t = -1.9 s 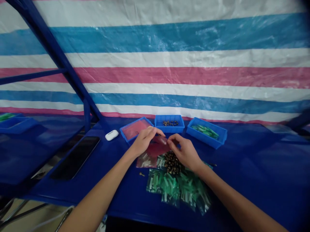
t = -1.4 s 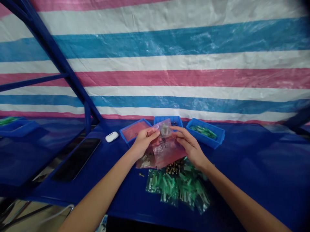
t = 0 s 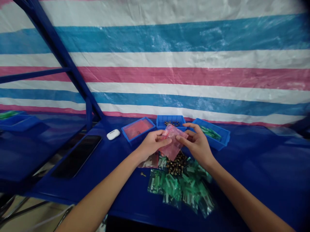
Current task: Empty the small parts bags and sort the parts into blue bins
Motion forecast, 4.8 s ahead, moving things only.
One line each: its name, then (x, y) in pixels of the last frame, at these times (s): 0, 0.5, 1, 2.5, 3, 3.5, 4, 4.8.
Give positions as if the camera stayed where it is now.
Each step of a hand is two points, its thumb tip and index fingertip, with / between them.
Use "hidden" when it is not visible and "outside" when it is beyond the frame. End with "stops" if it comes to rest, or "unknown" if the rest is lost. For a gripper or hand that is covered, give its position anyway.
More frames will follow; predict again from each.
pink plastic parts bag: (172, 142) (170, 137) (163, 130) (145, 125) (147, 124) (140, 125) (135, 126) (138, 127)
left hand: (172, 140)/(173, 135) (172, 139)/(172, 135) (162, 129)/(160, 132) (144, 125)/(143, 120) (147, 126)/(146, 126) (152, 132)/(151, 123) (152, 129)/(150, 120) (164, 136)/(165, 128)
right hand: (179, 136)/(183, 127) (176, 139)/(178, 143) (168, 148)/(170, 153) (179, 135)/(179, 142) (178, 137)/(179, 144) (178, 138)/(179, 144) (161, 165)/(157, 159) (173, 196)/(164, 185)

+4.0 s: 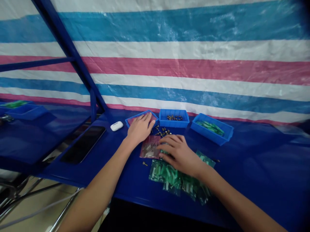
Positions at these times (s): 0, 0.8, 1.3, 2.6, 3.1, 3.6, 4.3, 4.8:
small green parts bag: (171, 175) (171, 174) (170, 173) (204, 123) hidden hidden hidden hidden
left hand: (155, 121)/(153, 114) (167, 128)/(167, 121) (166, 129)/(169, 123) (167, 129)/(170, 124) (167, 129)/(169, 126) (167, 129)/(170, 126) stops
right hand: (163, 155)/(158, 150) (172, 184)/(164, 174) (170, 174)/(161, 165) (208, 123)/(205, 116) (182, 150)/(181, 148) (183, 147)/(183, 148) (192, 124)/(189, 123) (183, 141)/(178, 141)

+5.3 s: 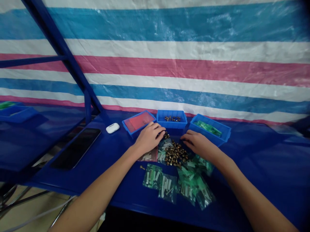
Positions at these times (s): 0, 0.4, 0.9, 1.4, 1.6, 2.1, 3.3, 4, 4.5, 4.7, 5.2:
left hand: (165, 132)/(167, 130) (164, 131)/(166, 130) (164, 131)/(166, 130) (164, 131)/(166, 130) (164, 131)/(166, 130) (165, 132)/(167, 131) (175, 146)/(173, 141) (161, 124)/(158, 131) (165, 136)/(159, 139) (168, 146)/(161, 143) (166, 146)/(162, 146)
right hand: (185, 140)/(180, 140) (181, 138)/(178, 138) (181, 129)/(182, 120) (179, 145)/(177, 145) (178, 145)/(178, 146) (181, 147)/(179, 146) (177, 144)/(176, 149) (180, 134)/(179, 138) (173, 145)/(172, 144) (171, 145)/(170, 144) (171, 145)/(171, 146)

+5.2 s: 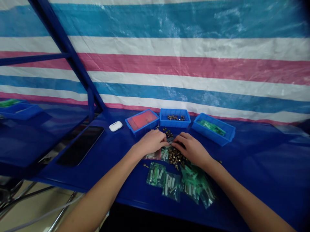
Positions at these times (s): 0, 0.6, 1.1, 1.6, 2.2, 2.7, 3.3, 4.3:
small green parts bag: (168, 145) (171, 140) (175, 137) (176, 135) (174, 134) (213, 126) hidden hidden
small green parts bag: (209, 164) (209, 164) (209, 164) (209, 164) (209, 164) (209, 164) (211, 161) (179, 137)
left hand: (169, 145)/(165, 145) (169, 139)/(164, 143) (173, 137)/(168, 139) (174, 135)/(172, 134) (176, 138)/(172, 139) (169, 128)/(171, 124) (169, 130)/(171, 130) (181, 140)/(170, 143)
right hand: (174, 144)/(174, 144) (180, 136)/(178, 138) (180, 135)/(180, 138) (183, 134)/(180, 133) (180, 137)/(177, 134) (217, 122)/(216, 122) (205, 158)/(200, 153) (184, 134)/(182, 139)

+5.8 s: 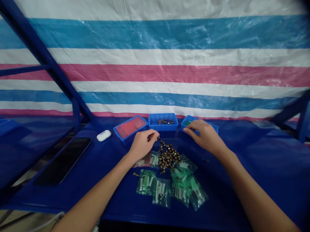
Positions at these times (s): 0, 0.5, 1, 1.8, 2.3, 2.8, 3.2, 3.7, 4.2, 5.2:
pink plastic parts bag: (144, 160) (144, 160) (144, 160) (144, 160) (144, 160) (144, 160) (144, 160) (144, 160) (141, 157) (147, 147)
small green parts bag: (185, 168) (185, 168) (186, 161) (168, 142) (165, 141) (166, 137) (203, 119) (199, 125) hidden hidden
left hand: (158, 134)/(160, 138) (158, 137)/(157, 140) (158, 138)/(158, 140) (167, 142)/(164, 142) (165, 139)/(163, 138) (166, 140)/(160, 145) (160, 133)/(162, 133) (155, 131)/(157, 131) (150, 156)/(149, 145) (151, 134)/(147, 136)
right hand: (185, 131)/(184, 132) (187, 164)/(183, 154) (188, 153)/(188, 153) (175, 135)/(174, 133) (169, 141)/(170, 144) (168, 141)/(167, 142) (206, 121)/(205, 121) (201, 124)/(201, 124) (163, 153)/(167, 156) (161, 149)/(159, 144)

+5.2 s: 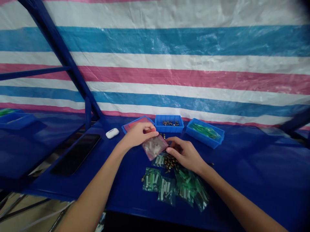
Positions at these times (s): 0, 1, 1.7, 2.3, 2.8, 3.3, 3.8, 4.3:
pink plastic parts bag: (155, 146) (174, 150) (165, 125) (142, 124) (141, 125) (143, 124) (138, 126) (138, 126)
left hand: (159, 134)/(154, 136) (172, 140)/(171, 140) (159, 128)/(158, 127) (140, 128)/(137, 127) (138, 130)/(137, 126) (140, 128)/(141, 124) (167, 137)/(168, 139) (173, 144)/(171, 143)
right hand: (167, 149)/(165, 144) (176, 136)/(175, 141) (180, 133)/(178, 136) (177, 136)/(175, 141) (176, 137)/(175, 143) (173, 153)/(172, 153) (174, 146)/(172, 147) (174, 143)/(173, 142)

